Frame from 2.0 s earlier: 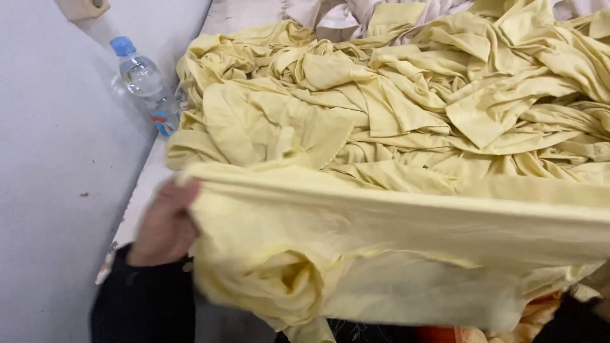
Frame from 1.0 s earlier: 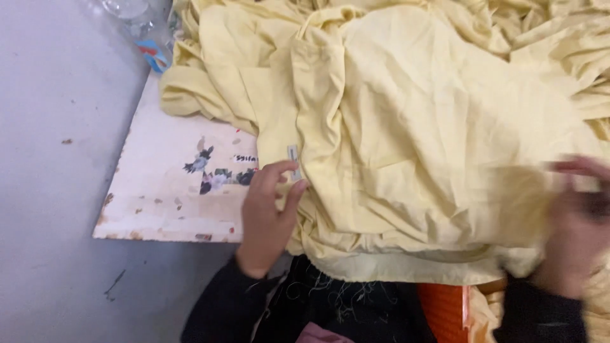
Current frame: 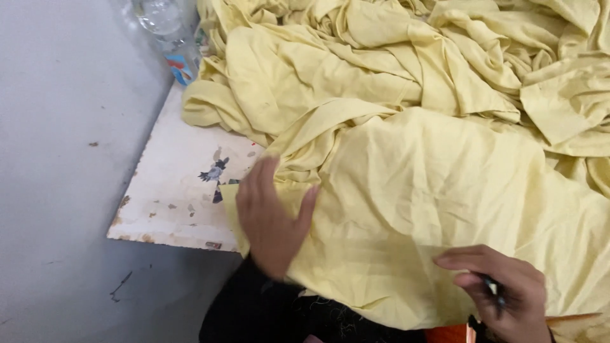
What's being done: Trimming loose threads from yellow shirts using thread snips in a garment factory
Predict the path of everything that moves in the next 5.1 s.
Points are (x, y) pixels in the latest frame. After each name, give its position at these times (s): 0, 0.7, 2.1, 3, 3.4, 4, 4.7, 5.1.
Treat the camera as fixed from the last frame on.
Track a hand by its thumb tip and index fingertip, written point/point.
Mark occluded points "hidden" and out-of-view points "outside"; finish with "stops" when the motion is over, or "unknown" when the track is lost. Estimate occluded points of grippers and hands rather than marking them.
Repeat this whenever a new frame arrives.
yellow button-up shirt: (429, 214) (423, 217) (444, 214) (428, 205) (426, 204) (420, 206) stops
black and teal thread snips: (493, 291) (376, 190) (378, 312) (436, 258) (436, 252) (394, 313) (374, 266) (406, 275)
left hand: (312, 182)/(273, 156) (249, 132)/(253, 139) (353, 202)/(342, 122) (369, 241)/(372, 222) (378, 253)/(369, 256) (345, 249)/(349, 255) (348, 263)/(349, 269) (369, 253)/(372, 257)
right hand: (456, 276)/(440, 264) (360, 196)/(347, 184) (388, 287)/(364, 274) (412, 240)/(420, 214) (418, 230)/(423, 212) (413, 322)/(368, 289) (378, 270)/(367, 269) (379, 259)/(381, 243)

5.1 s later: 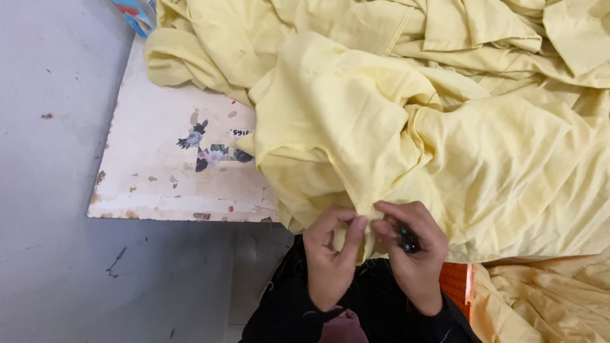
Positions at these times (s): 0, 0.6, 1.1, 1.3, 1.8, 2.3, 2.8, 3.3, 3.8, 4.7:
yellow button-up shirt: (419, 162) (417, 161) (421, 163) (421, 164) (424, 165) (427, 163) (434, 170) (432, 178) (460, 187) (430, 176)
black and teal thread snips: (407, 239) (442, 261) (395, 230) (387, 229) (402, 240) (444, 224) (508, 205) (468, 188) (453, 209) (514, 210)
left hand: (366, 219)/(369, 223) (360, 224)/(364, 227) (359, 226)/(362, 232) (361, 227)/(363, 234) (366, 236)/(374, 237) (381, 195)/(370, 201) (280, 156)/(269, 153) (280, 195)/(279, 198) (316, 195)/(318, 198) (198, 201)/(190, 204)
right hand: (377, 223)/(379, 207) (425, 267)/(419, 251) (380, 235)/(394, 218) (376, 234)/(386, 218) (367, 260)/(408, 214) (416, 209)/(414, 188) (486, 184)/(490, 172) (450, 188)/(467, 160) (417, 183)/(418, 176) (483, 181)/(501, 170)

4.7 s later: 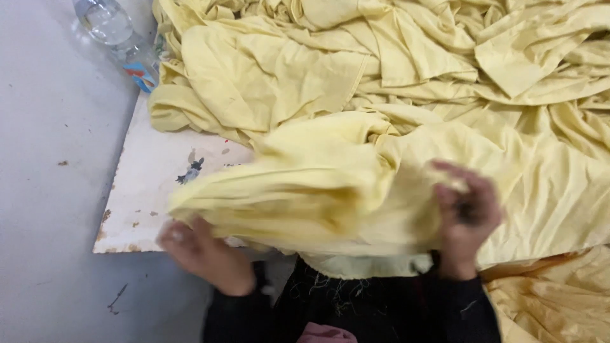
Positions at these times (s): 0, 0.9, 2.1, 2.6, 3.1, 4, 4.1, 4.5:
yellow button-up shirt: (400, 191) (385, 201) (392, 201) (400, 200) (387, 206) (401, 200) (401, 199) (408, 194)
black and teal thread snips: (464, 210) (534, 324) (390, 258) (571, 141) (515, 149) (409, 165) (424, 164) (513, 175)
left hand: (199, 227)/(192, 231) (235, 204)/(217, 206) (189, 211)/(157, 207) (185, 100)/(100, 77) (217, 270)/(229, 247) (375, 170)/(365, 142) (368, 162)/(360, 159) (299, 175)/(285, 178)
right hand: (437, 188)/(448, 178) (489, 317)/(478, 305) (371, 263)/(374, 250) (566, 163)/(584, 149) unknown

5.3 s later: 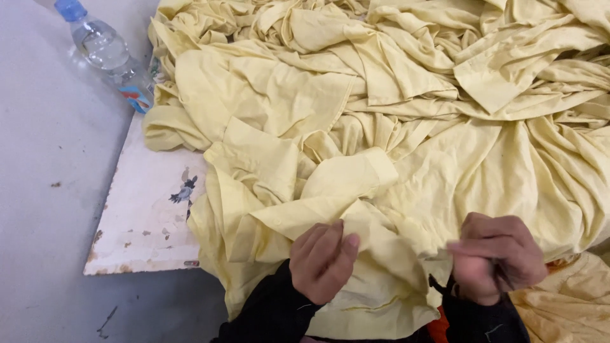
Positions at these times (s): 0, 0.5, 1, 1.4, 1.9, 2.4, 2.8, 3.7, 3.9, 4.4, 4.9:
black and teal thread snips: (500, 273) (422, 252) (403, 252) (414, 262) (402, 251) (406, 252) (403, 239) (474, 238) (460, 217) (385, 255) (405, 226)
left hand: (355, 235)/(352, 240) (363, 261)/(362, 271) (372, 263)/(369, 272) (372, 259)/(368, 246) (379, 256)/(378, 250) (367, 236)/(371, 242) (369, 238)/(373, 244) (294, 246)/(303, 254) (314, 245)/(316, 263) (333, 250)/(336, 276) (339, 237)/(345, 232)
right hand: (449, 247)/(446, 244) (404, 260)/(420, 234) (397, 252)/(403, 240) (405, 267)/(418, 250) (396, 252)/(411, 242) (393, 257)/(413, 238) (395, 238)/(400, 235) (453, 221)/(454, 215) (433, 203)/(451, 187) (374, 261)/(376, 244) (395, 227)/(386, 210)

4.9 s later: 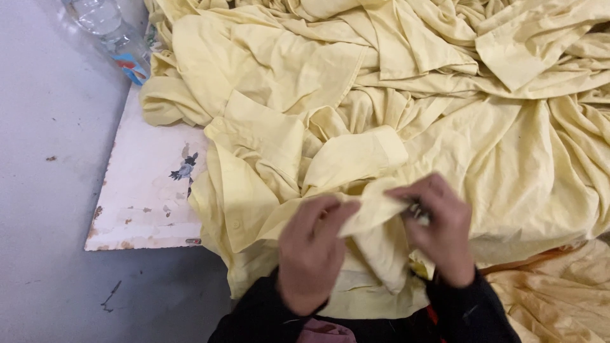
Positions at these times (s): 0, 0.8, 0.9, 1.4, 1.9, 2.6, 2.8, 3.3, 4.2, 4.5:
black and teal thread snips: (416, 209) (568, 183) (563, 182) (460, 201) (392, 239) (391, 237) (396, 237) (460, 208) (442, 238) (422, 240)
left hand: (348, 218)/(354, 212) (321, 233)/(311, 232) (327, 234)/(326, 235) (324, 220)/(330, 228) (332, 231)/(335, 244) (329, 233)/(337, 234) (329, 230)/(339, 235) (339, 215)/(336, 210) (361, 221)/(361, 228) (356, 216)/(357, 225)
right hand: (404, 209)/(396, 191) (541, 169)/(524, 189) (535, 167)/(523, 186) (432, 199)/(440, 171) (374, 243)/(381, 228) (372, 242)/(381, 230) (379, 239)/(387, 233) (433, 204)/(431, 219) (413, 227)/(408, 223) (378, 241)/(406, 213)

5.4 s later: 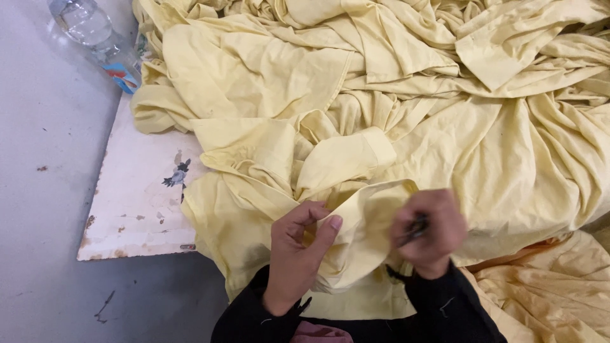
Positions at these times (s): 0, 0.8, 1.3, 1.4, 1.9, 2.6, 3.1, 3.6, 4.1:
black and teal thread snips: (415, 231) (380, 226) (390, 256) (387, 252) (439, 229) (482, 238) (457, 223) (394, 238) (392, 238)
left hand: (339, 216)/(335, 234) (352, 226)/(350, 224) (346, 219)/(343, 231) (348, 220)/(345, 231) (351, 226)/(345, 227) (347, 222)/(336, 234) (338, 245)/(335, 266) (347, 245)/(341, 257) (346, 238)/(341, 256)
right hand: (408, 212)/(403, 214) (367, 229)/(371, 216) (367, 224)/(370, 220) (367, 222)/(371, 223) (423, 209)/(420, 218) (431, 228)/(435, 218) (425, 203)/(415, 205) (376, 247)/(384, 226) (378, 245)/(380, 233)

